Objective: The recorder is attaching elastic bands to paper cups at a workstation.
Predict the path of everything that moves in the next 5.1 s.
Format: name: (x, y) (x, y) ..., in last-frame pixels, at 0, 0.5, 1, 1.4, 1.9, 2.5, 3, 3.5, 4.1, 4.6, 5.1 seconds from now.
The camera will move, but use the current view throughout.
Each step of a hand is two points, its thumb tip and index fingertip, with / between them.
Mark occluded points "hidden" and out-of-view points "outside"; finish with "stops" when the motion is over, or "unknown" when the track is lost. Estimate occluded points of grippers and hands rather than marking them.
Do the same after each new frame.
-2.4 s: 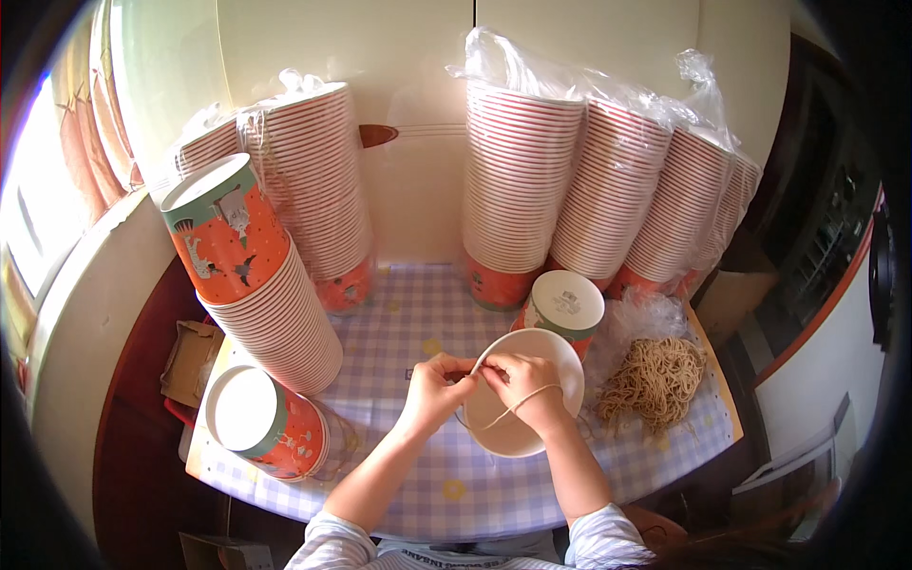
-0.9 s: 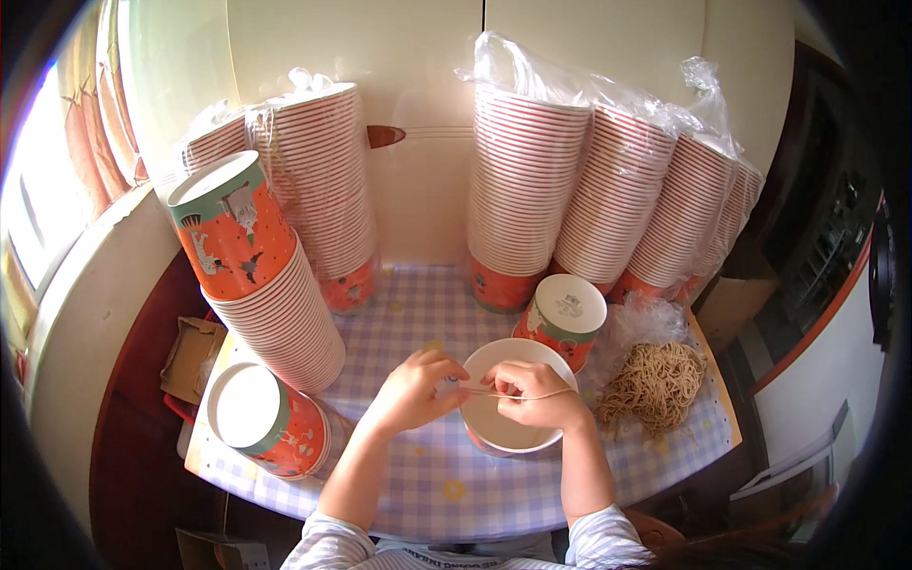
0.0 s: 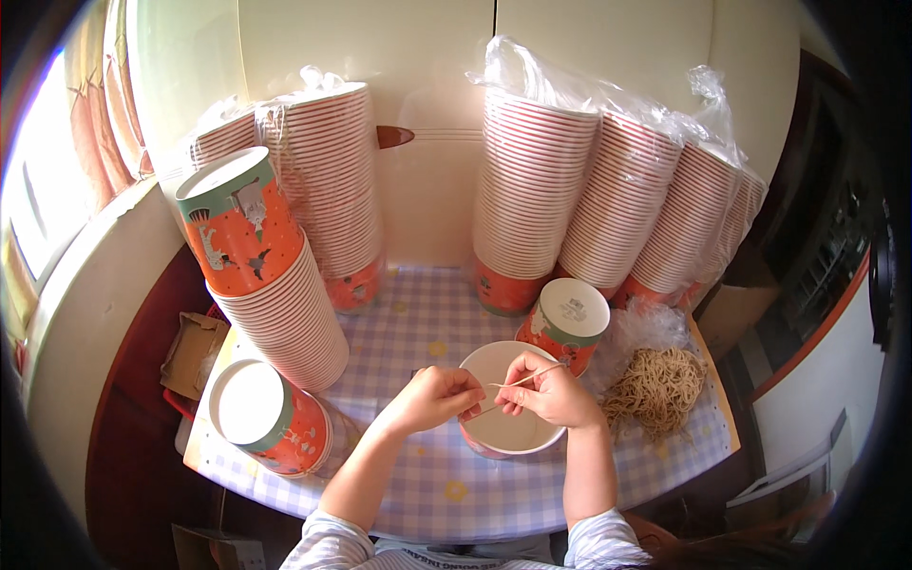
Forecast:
left hand: (479, 397)/(479, 400) (483, 396)/(481, 387) (489, 396)/(478, 381) (465, 380)/(469, 379) (459, 386)/(460, 387) (457, 392)/(459, 384) (457, 397)/(461, 387) (458, 393)/(459, 385) (460, 400)/(459, 391) stops
right hand: (501, 392)/(506, 386) (495, 377)/(488, 374) (486, 382)/(484, 375) (493, 368)/(485, 377) (468, 395)/(468, 387) (469, 398)/(471, 390) (467, 398)/(478, 390) (470, 397)/(479, 388) (474, 393)/(482, 389) (482, 396)/(479, 394) (469, 402)/(476, 395)

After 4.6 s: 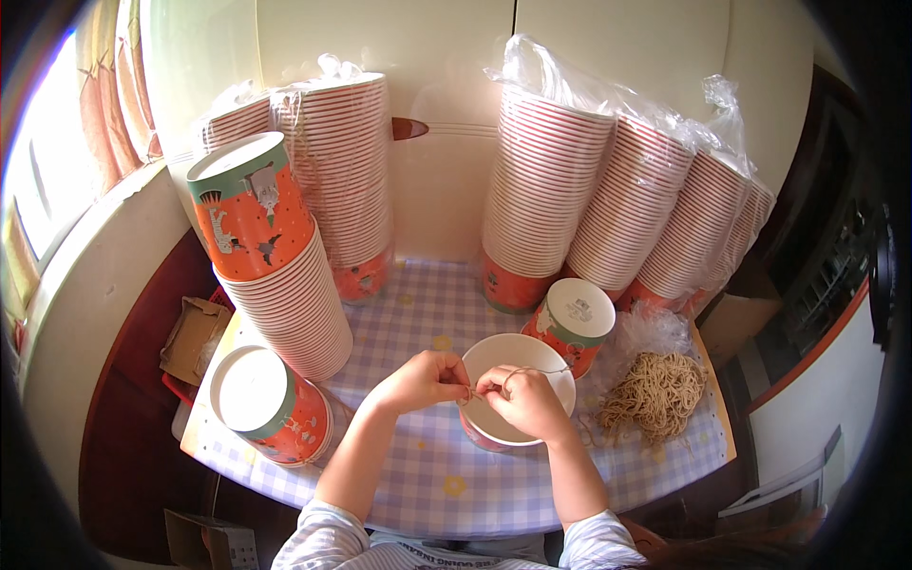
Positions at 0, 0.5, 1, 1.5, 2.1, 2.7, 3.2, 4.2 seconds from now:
left hand: (466, 392)/(465, 388) (469, 394)/(469, 388) (471, 394)/(470, 390) (470, 393)/(468, 388) (469, 393)/(465, 380) (470, 389)/(472, 388) (469, 386)/(469, 391) (451, 372)/(452, 369)

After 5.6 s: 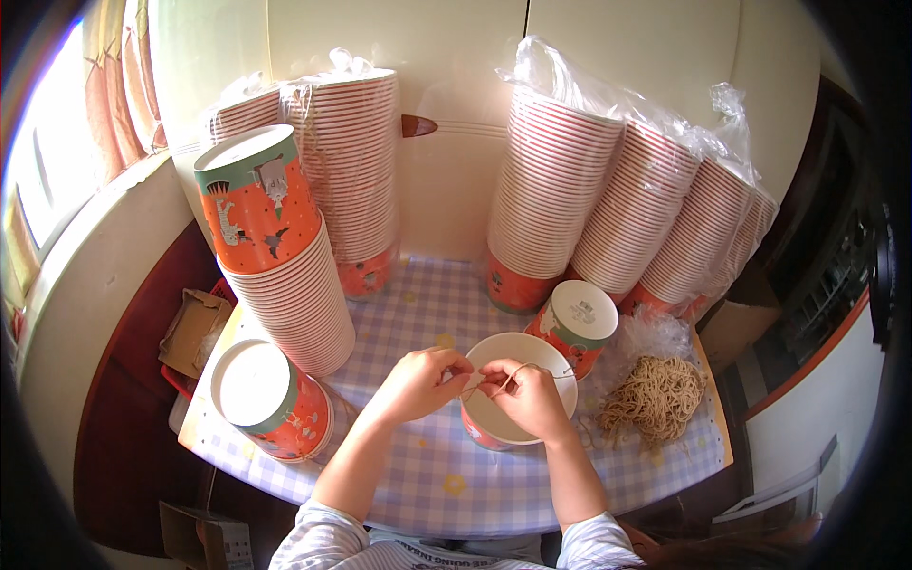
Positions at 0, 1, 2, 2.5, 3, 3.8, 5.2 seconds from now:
tan string handle: (513, 373) (511, 373) (508, 369) (495, 375) (496, 380) (502, 373) (495, 372)
right hand: (482, 383)/(484, 374) (486, 382)/(483, 378) (492, 377)/(489, 373) (486, 389)/(490, 367) (487, 384)/(486, 376) (495, 373)/(496, 371) (497, 371)/(499, 369)

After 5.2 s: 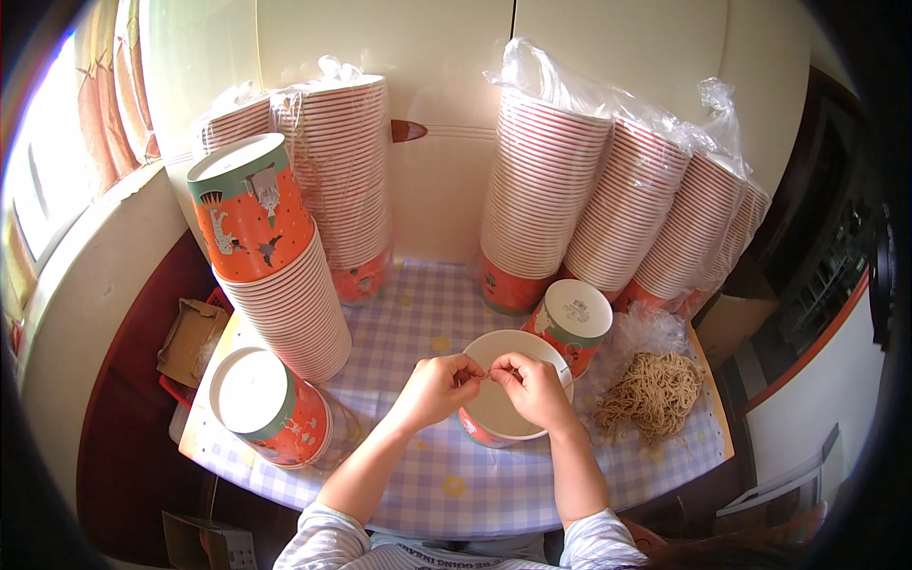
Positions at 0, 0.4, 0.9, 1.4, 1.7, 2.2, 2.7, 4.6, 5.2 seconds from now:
tan string handle: (492, 373) (490, 375) (487, 377) (487, 379) (488, 374) (491, 381) (481, 393) (476, 460) (465, 453)
left hand: (477, 381)/(477, 374) (478, 379)/(478, 374) (476, 378)/(474, 375) (476, 380)/(474, 377) (476, 387)/(477, 376) (481, 390)/(475, 380) (469, 396)/(462, 393) (472, 471)/(475, 470) (458, 457)/(463, 456)
right hand: (493, 372)/(495, 370) (495, 372)/(499, 371) (494, 378)/(495, 377) (493, 380)/(493, 383) (492, 375)/(492, 369) (494, 380)/(496, 364) (485, 392)/(491, 379) (487, 477)/(491, 474) (484, 480)/(480, 481)

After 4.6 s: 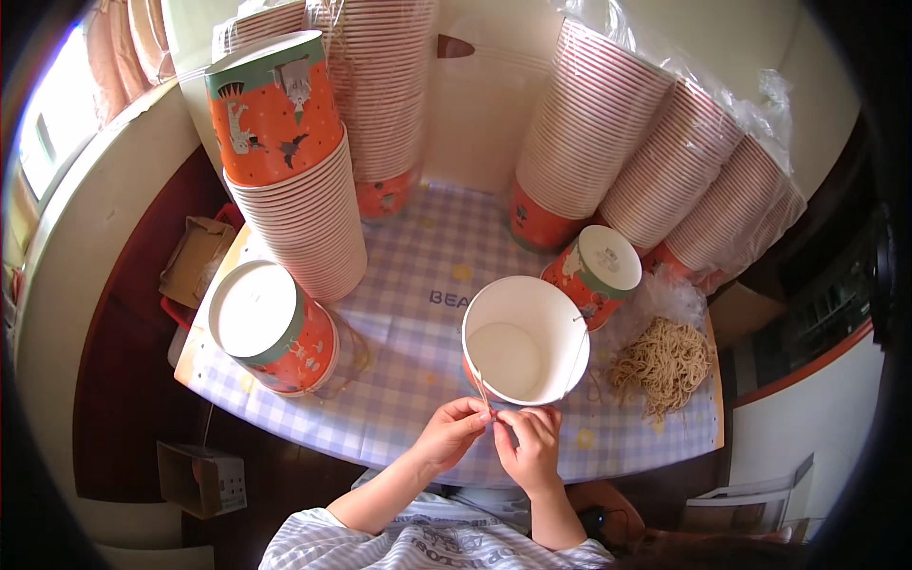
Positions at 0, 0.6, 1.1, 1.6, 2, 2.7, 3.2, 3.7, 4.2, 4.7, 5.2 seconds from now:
tan string handle: (487, 402) (478, 392) (494, 380) (497, 396) (552, 389) (568, 354) (508, 402) (556, 379) (564, 381) (564, 378) (567, 359)
left hand: (481, 413)/(484, 412) (470, 397)/(475, 397) (479, 389)/(481, 395) (485, 394)/(489, 395) (483, 388)/(486, 392) (494, 389)/(497, 395) (493, 394)/(500, 393) (493, 393)/(496, 397) (486, 378)/(491, 385) (494, 388)/(491, 384) (496, 404)/(495, 398)
right hand: (497, 422)/(502, 420) (493, 425)/(489, 426) (538, 411)/(534, 410) (494, 423)/(503, 416) (499, 428)/(499, 431) (541, 392)/(543, 391) (499, 421)/(508, 408) (504, 422)/(504, 423) (514, 415)/(516, 418) (498, 414)/(500, 412) (498, 395)/(503, 388)

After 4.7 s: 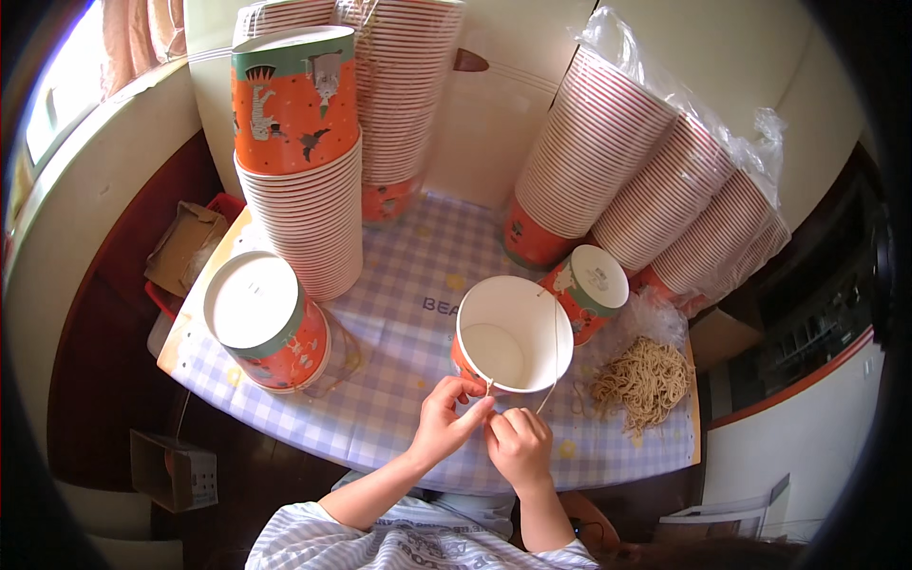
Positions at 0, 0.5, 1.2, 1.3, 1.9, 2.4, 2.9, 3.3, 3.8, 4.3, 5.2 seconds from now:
orange and green paper bucket cup: (513, 338) (512, 337) (492, 323) (493, 323) (492, 322) (490, 326) (442, 429) (275, 361) (264, 279) (274, 310) (274, 314)
tan string handle: (550, 389) (554, 371) (527, 346) (527, 346) (536, 346) (529, 365) (521, 414) (467, 405) (403, 390) (346, 373) (346, 373)
left hand: (484, 394)/(482, 390) (486, 411)/(484, 405) (500, 434)/(497, 433) (500, 431)/(499, 429) (488, 397)/(489, 389) (430, 356)/(451, 326) (406, 405)/(402, 392) (214, 278)/(227, 275) (212, 281)/(229, 274) (222, 325)/(234, 305) (230, 337)/(237, 314)
right hand: (487, 420)/(490, 418) (489, 401)/(493, 394) (502, 379)/(507, 385) (503, 376)/(510, 381) (501, 398)/(505, 399) (520, 397)/(530, 390) (539, 430)/(548, 424) (400, 400)/(392, 325) (301, 328)/(311, 240) (317, 332)/(318, 267) (311, 347)/(314, 273)

